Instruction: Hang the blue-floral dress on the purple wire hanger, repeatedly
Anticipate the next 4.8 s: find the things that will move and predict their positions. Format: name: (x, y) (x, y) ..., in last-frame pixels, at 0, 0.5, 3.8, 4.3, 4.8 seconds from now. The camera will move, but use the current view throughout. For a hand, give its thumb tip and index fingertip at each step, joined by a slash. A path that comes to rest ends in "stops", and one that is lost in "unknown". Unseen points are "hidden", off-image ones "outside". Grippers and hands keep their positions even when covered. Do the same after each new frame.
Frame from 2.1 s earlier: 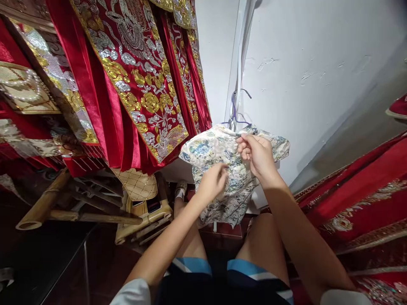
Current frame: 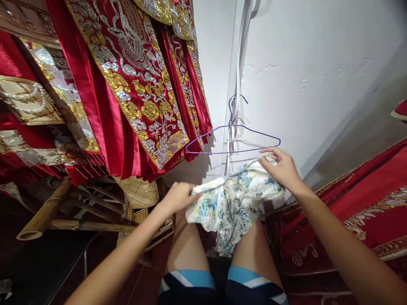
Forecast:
blue-floral white dress: (234, 203) (221, 181) (216, 208) (229, 183) (233, 179)
purple wire hanger: (232, 138) (232, 138) (214, 161) (233, 134) (246, 139)
left hand: (204, 196)/(197, 199) (192, 150)/(196, 151) unknown
right hand: (260, 162)/(259, 156) (250, 154)/(250, 160) (273, 167)/(268, 171) (286, 145)/(282, 150) unknown

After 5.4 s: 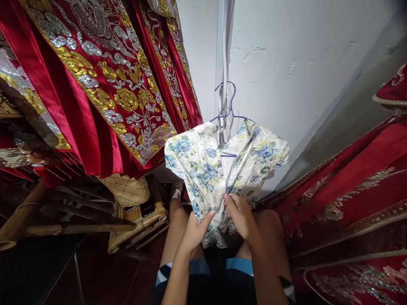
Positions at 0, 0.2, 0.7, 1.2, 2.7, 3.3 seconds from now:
blue-floral white dress: (224, 176) (222, 177) (225, 171) (225, 167) (233, 186) (233, 215)
left hand: (217, 211)/(215, 198) (212, 208)/(209, 199) (223, 202)/(227, 203) (230, 196)/(231, 202) (192, 170)/(195, 175) (232, 195)/(233, 195)
right hand: (224, 194)/(227, 207) (230, 195)/(233, 210) (226, 188)/(221, 197) (233, 157)/(231, 163) (240, 197)/(244, 213) (238, 191)/(238, 185)

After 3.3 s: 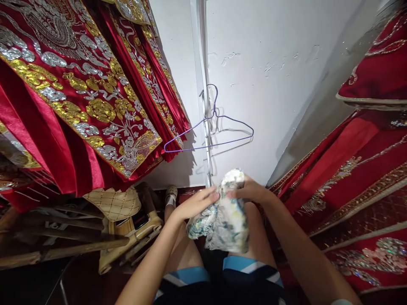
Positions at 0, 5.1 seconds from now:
blue-floral white dress: (224, 219) (197, 182)
right hand: (227, 194)/(227, 188) (213, 202)/(214, 210)

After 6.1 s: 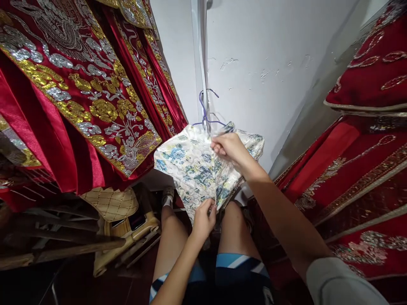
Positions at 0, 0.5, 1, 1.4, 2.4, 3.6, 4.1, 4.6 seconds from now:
blue-floral white dress: (205, 172) (208, 174) (209, 167) (225, 177) (203, 185) (209, 176) (212, 173) (215, 169)
purple wire hanger: (207, 125) (207, 125) (207, 125) (207, 125) (207, 125) (207, 125) (207, 125) (199, 116)
left hand: (213, 206)/(214, 212) (203, 141)/(205, 138) unknown
right hand: (211, 141)/(212, 148) (209, 138)/(209, 148) (215, 177)/(216, 187) (228, 185)/(233, 197) (228, 150)/(232, 154) (242, 137)/(245, 137) unknown

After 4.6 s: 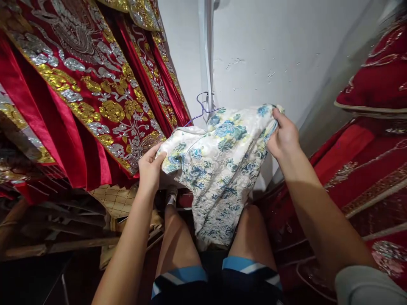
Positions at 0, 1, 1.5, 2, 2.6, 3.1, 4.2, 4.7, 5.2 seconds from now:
blue-floral white dress: (219, 169) (209, 198) (186, 186) (211, 175) (210, 175) (215, 172) (211, 169) (225, 168) (219, 192)
purple wire hanger: (205, 115) (160, 144) (221, 147) (216, 126) (218, 135) stops
left hand: (168, 151)/(164, 142) (173, 150)/(174, 153) unknown
right hand: (271, 111)/(261, 111) (263, 211)/(226, 192) (218, 181)/(228, 137) (228, 149)/(226, 113) (218, 201)/(222, 216) (216, 204)/(215, 215) (221, 171)/(225, 181) (230, 188)/(226, 200) (224, 199)/(223, 195)

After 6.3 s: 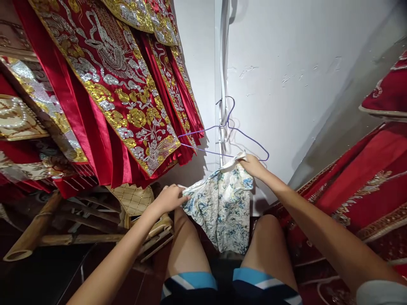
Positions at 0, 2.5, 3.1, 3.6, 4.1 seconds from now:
blue-floral white dress: (223, 205) (233, 203) (213, 183) (214, 185) (225, 180)
purple wire hanger: (226, 140) (210, 142) (218, 141) (225, 140) (225, 140)
left hand: (190, 195)/(184, 199) (212, 158)/(207, 138) unknown
right hand: (240, 161)/(236, 162) (278, 213)/(266, 185) (262, 222)/(248, 202) (235, 209)/(235, 217) (228, 202)/(237, 215)

